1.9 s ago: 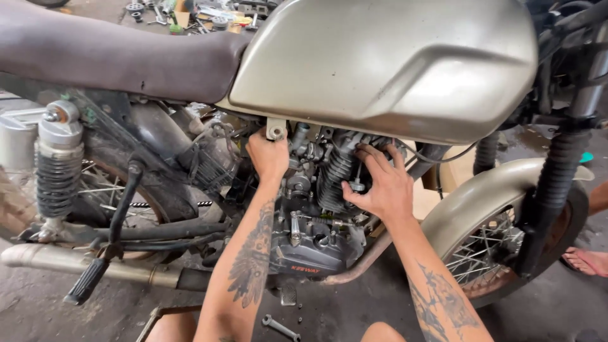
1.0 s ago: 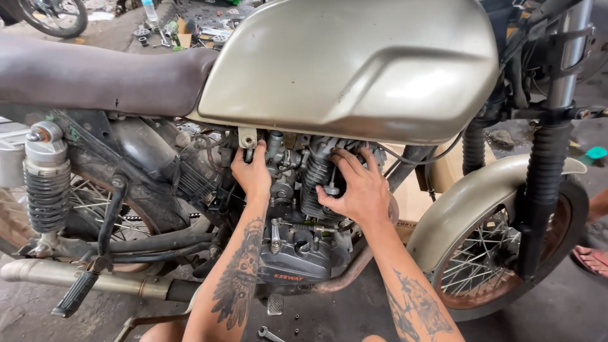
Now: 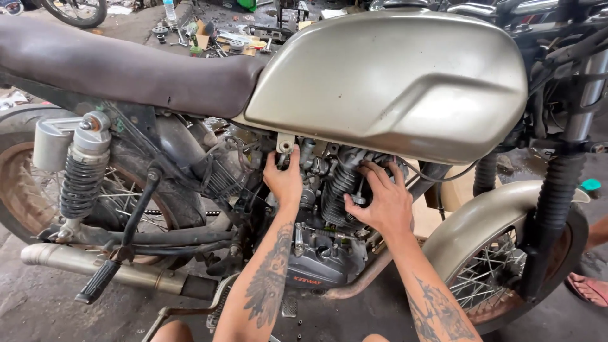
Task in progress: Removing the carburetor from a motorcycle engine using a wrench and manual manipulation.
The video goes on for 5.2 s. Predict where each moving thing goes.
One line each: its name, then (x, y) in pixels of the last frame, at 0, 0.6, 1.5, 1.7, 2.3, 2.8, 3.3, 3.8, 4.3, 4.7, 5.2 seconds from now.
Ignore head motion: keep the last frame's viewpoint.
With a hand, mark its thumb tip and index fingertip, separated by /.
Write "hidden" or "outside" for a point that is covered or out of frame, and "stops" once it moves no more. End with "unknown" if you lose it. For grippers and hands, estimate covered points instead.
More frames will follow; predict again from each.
left hand: (296, 146)/(285, 148) (294, 148)/(287, 148) (296, 148)/(286, 148) (294, 148)/(284, 145) (303, 150)/(291, 150) (282, 147)/(286, 150) (285, 144)/(287, 153) (305, 156)/(286, 152) (306, 148)/(297, 152) (306, 144)/(298, 148) (308, 172)/(276, 163)
right hand: (346, 193)/(360, 172) (348, 194)/(361, 171) (345, 192)/(359, 171) (346, 193)/(361, 171) (348, 193)/(362, 173) (347, 192)/(361, 171) (347, 192)/(361, 172) (347, 191)/(362, 171) (349, 195)/(361, 171) (332, 175)/(342, 157) (318, 164)/(327, 144)

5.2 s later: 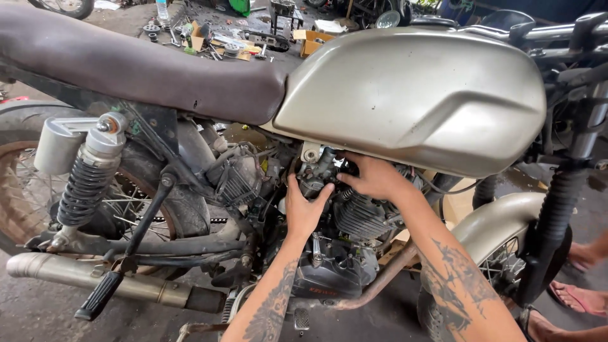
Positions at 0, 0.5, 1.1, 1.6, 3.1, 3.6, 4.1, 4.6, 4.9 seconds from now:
left hand: (330, 185)/(292, 174) (330, 188)/(299, 174) (331, 190)/(298, 174) (327, 189)/(296, 173) (317, 155)/(314, 168) (316, 162)/(313, 168) (311, 160)/(308, 164) (314, 159)/(307, 168) (311, 157)/(306, 160)
right hand: (339, 178)/(345, 157) (337, 182)/(338, 165) (339, 182)/(340, 168) (338, 181)/(339, 169) (357, 217)/(369, 163) (356, 222)/(372, 169) (357, 215)/(372, 171) stops

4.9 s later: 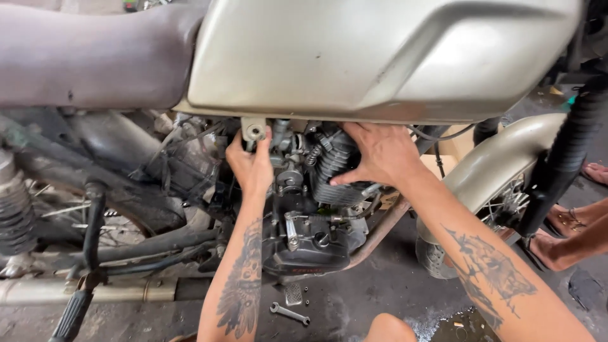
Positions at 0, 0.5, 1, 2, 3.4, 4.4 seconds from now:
grey metal carburetor: (276, 143) (271, 145) (264, 148) (278, 158) (272, 166) (269, 159)
left hand: (269, 129)/(265, 132) (257, 133)/(254, 128) (259, 131)/(247, 128) (270, 152)/(260, 141) (264, 147)/(260, 146) (250, 145)/(248, 138)
right hand: (332, 186)/(348, 133) (336, 191)/(345, 135) (339, 194)/(344, 138) (334, 188)/(343, 135) (258, 186)/(290, 165) (263, 183)/(290, 158)

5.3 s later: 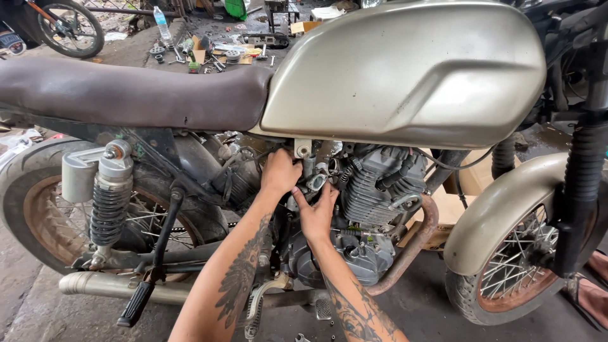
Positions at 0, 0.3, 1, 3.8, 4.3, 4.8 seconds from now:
left hand: (297, 164)/(291, 173) (295, 167)/(295, 161) (301, 198)/(290, 186) unknown
right hand: (294, 191)/(325, 177) (302, 193)/(324, 177) (301, 189)/(322, 168) (89, 87)/(102, 111) (77, 67)/(71, 79) (60, 27)/(54, 27)

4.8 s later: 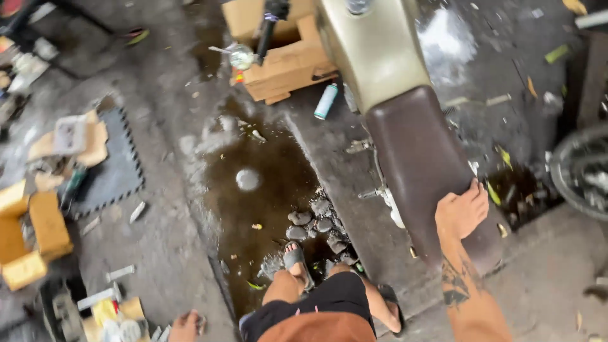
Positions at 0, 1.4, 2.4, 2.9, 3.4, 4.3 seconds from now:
left hand: (187, 295)/(187, 299) (254, 47)/(239, 58) unknown
right hand: (462, 200)/(477, 183) (459, 179)/(476, 166) unknown

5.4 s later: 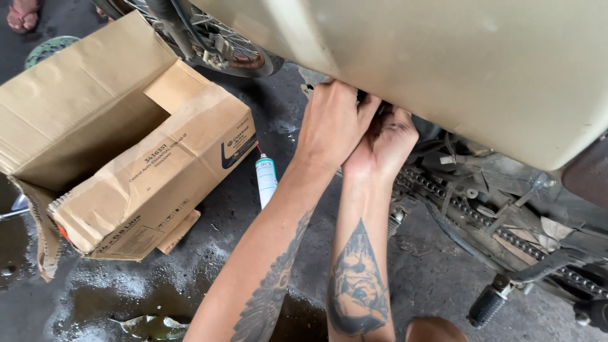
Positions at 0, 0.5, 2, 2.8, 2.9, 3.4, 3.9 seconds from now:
left hand: (368, 94)/(360, 101) (363, 93)/(355, 105) (374, 82)/(379, 73) (377, 85)/(368, 69) (386, 90)/(372, 75) (373, 77)/(368, 82) (432, 115)/(418, 106)
right hand: (402, 93)/(398, 80) (395, 98)/(396, 84) (403, 82)/(382, 60) (417, 95)/(405, 93) (424, 98)/(414, 98) (419, 119)/(407, 104) (407, 135)/(403, 119)

